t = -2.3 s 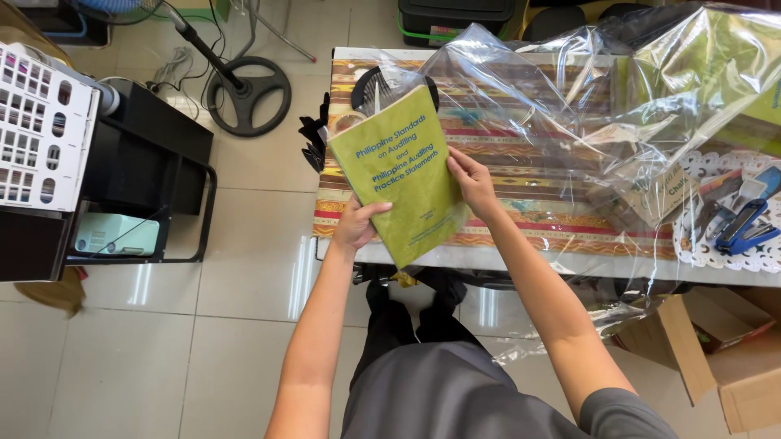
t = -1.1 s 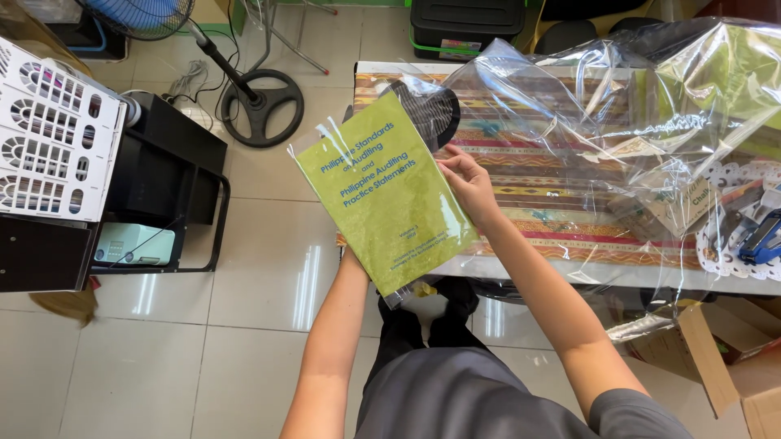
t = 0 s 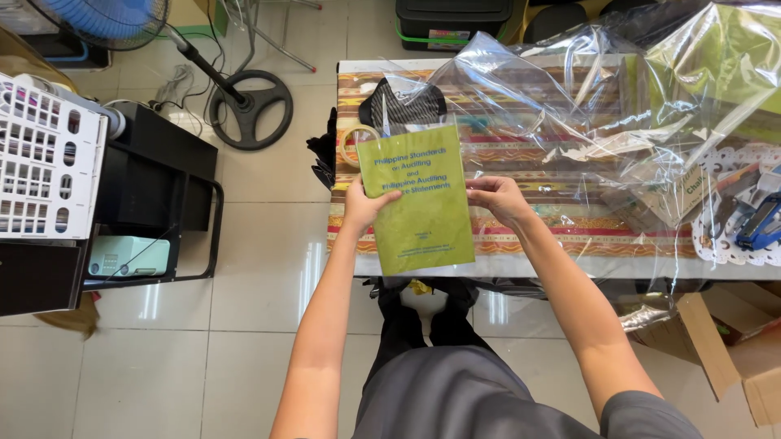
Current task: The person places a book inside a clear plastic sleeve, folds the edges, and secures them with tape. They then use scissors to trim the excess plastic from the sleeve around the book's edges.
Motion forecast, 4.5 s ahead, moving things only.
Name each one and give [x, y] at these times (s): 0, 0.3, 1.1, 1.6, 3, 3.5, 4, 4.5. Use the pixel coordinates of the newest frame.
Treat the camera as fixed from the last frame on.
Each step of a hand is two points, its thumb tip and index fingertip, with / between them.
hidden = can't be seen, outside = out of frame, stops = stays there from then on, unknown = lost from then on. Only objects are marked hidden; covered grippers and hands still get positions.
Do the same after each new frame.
left hand: [399, 193]/[387, 176] [408, 191]/[380, 161] [476, 224]/[438, 183] [474, 214]/[448, 190] [436, 245]/[448, 201] [423, 223]/[426, 209] [422, 225]/[425, 210] [421, 229]/[426, 201]
right hand: [470, 191]/[464, 184] [468, 199]/[466, 192] [473, 210]/[480, 210] [477, 213]/[470, 205] [463, 242]/[460, 234] [462, 241]/[460, 234] [462, 238]/[459, 233] [445, 223]/[447, 220]

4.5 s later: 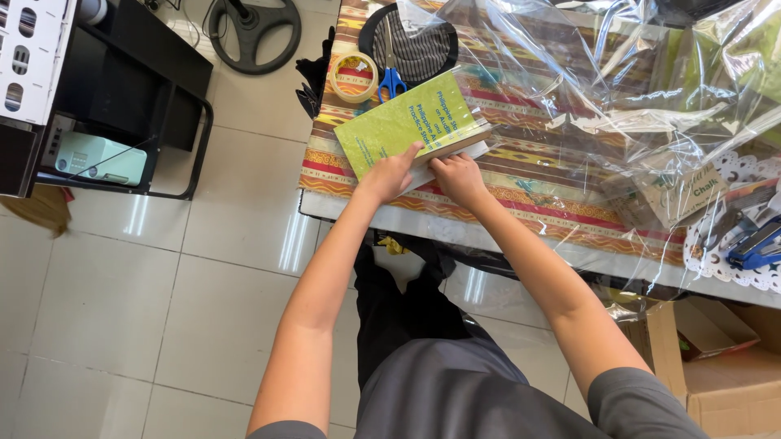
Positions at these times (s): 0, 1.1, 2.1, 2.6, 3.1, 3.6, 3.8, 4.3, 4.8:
small strip of clear tape: hidden hidden hidden [314, 203] [341, 220] [347, 218] [348, 211] [364, 205] [458, 173]
left hand: [407, 175]/[417, 146] [408, 189]/[406, 185] [336, 201]/[333, 193] [318, 201]/[315, 195] [338, 212]/[338, 207] [338, 207]/[340, 208] [337, 198]/[339, 201] [356, 203]/[358, 204] [397, 169]/[394, 171]
right hand: [433, 173]/[436, 170] [443, 172]/[476, 138] [454, 165]/[482, 140] [401, 207]/[400, 195] [355, 234]/[353, 227] [360, 229]/[358, 223] [360, 226]/[359, 219] [380, 192]/[374, 195] [461, 171]/[460, 170]

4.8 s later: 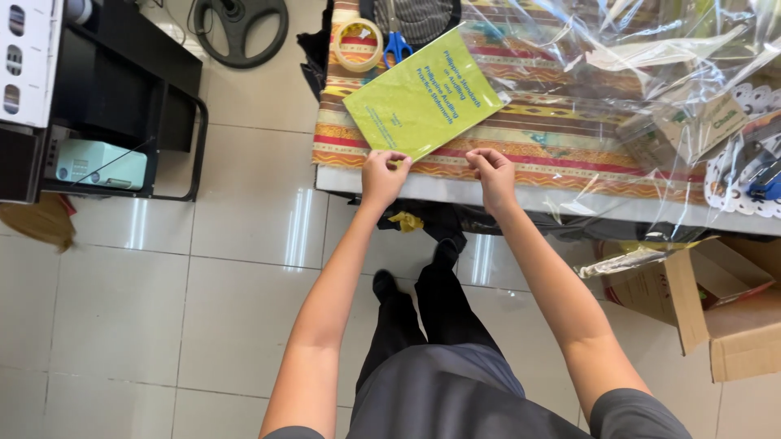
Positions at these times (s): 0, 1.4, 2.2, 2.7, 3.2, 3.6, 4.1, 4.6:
green book in clear plastic sleeve: [423, 98] [442, 89] [438, 87] [439, 88] [438, 88] [436, 90] stops
left hand: [409, 158]/[405, 161] [439, 135]/[462, 112] [436, 139]/[435, 143] [433, 141]/[439, 126] [435, 140]/[442, 123] [434, 134]/[439, 126] [434, 136]/[436, 135] [434, 138]/[435, 141]
right hand: [474, 154]/[472, 153] [488, 132]/[489, 135] [488, 121]/[480, 122] [489, 123]/[475, 121] [475, 124]/[468, 122] [467, 126]/[461, 125] stops

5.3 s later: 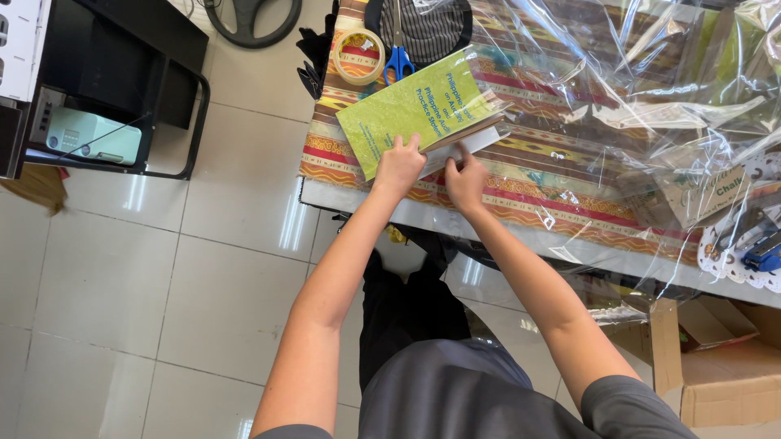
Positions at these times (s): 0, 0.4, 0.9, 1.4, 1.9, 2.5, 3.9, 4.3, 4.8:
green book in clear plastic sleeve: [415, 116] [416, 115] [419, 118] [420, 114] [423, 112] [453, 107] [422, 99] [407, 56] [362, 99]
left hand: [410, 161]/[411, 164] [410, 161]/[411, 164] [409, 164]/[410, 166] [420, 171]/[447, 160] [420, 157]/[424, 133] [420, 90]/[427, 86] [298, 22]/[302, 44] [322, 110]/[354, 111] [351, 121]/[339, 105]
right hand: [451, 157]/[451, 145] [430, 176]/[429, 151] [452, 165]/[459, 142] [486, 148]/[491, 139] [458, 128]/[471, 124] [510, 94]/[513, 80] [439, 80]/[442, 59] [486, 61]/[481, 59] [414, 144]/[414, 131]

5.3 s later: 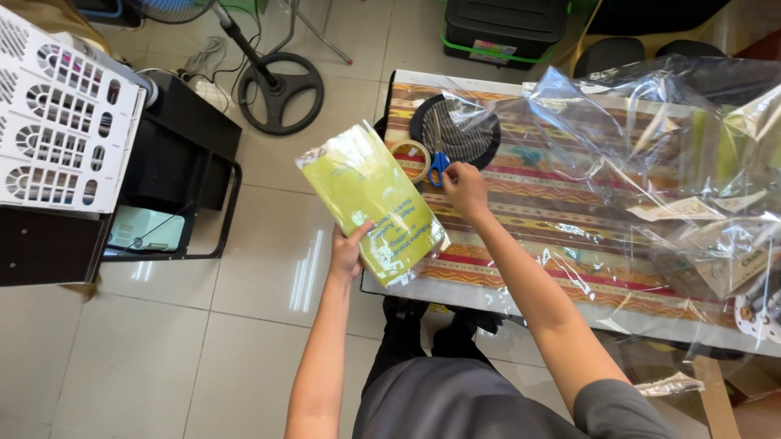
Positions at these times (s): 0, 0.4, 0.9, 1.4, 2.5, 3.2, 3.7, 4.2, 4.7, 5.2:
green book in clear plastic sleeve: [371, 204] [386, 212] [409, 198] [426, 184] [346, 126] [347, 123] stops
blue-handled scissors: [439, 154] [442, 157] [482, 161] [519, 150] [502, 218] [509, 220] [501, 218] [499, 216] stops
left hand: [369, 223]/[362, 210] [378, 233]/[366, 212] [385, 222]/[382, 199] [407, 219]/[398, 189] [335, 172]/[322, 151] [337, 169]/[325, 148] stops
right hand: [443, 174]/[449, 173] [442, 177]/[454, 179] [482, 174]/[470, 183] [486, 179]/[494, 170] [524, 232]/[510, 243] [523, 234]/[510, 246] [517, 234]/[508, 245] [508, 232]/[510, 241] [501, 232]/[515, 240] [495, 232]/[512, 236]

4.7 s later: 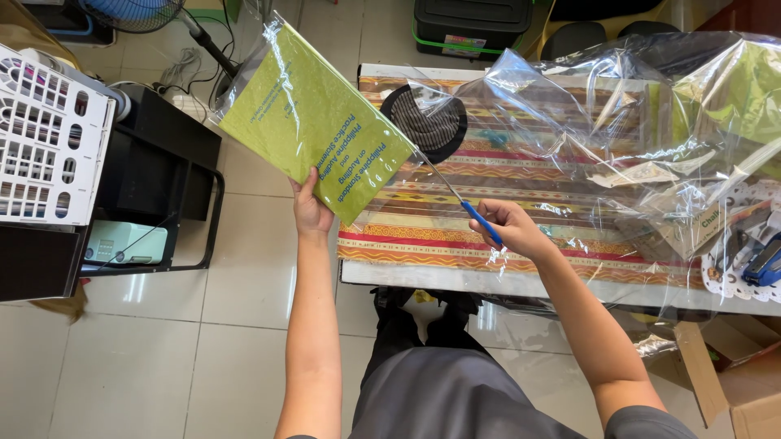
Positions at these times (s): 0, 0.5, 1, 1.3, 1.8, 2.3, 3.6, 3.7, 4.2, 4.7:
green book in clear plastic sleeve: [316, 124] [317, 125] [316, 123] [313, 122] [292, 124] [295, 121] [290, 127] [290, 126] [293, 124] [306, 123]
blue-handled scissors: [463, 202] [461, 200] [461, 202] [462, 204] [464, 211] [452, 231] [452, 235] [451, 234] [451, 238] [473, 215]
left hand: [313, 171]/[297, 150] [313, 171]/[298, 151] [312, 171]/[299, 150] [310, 170]/[296, 149] [299, 169]/[309, 151] [312, 166]/[320, 150] stops
right hand: [473, 223]/[488, 230] [468, 224]/[486, 226] [472, 226]/[486, 232] [475, 226]/[490, 233] [500, 225]/[483, 246] [494, 241]/[468, 265] [492, 238]/[483, 276] [491, 240]/[483, 278] [490, 247]/[489, 278] [505, 229]/[495, 253]

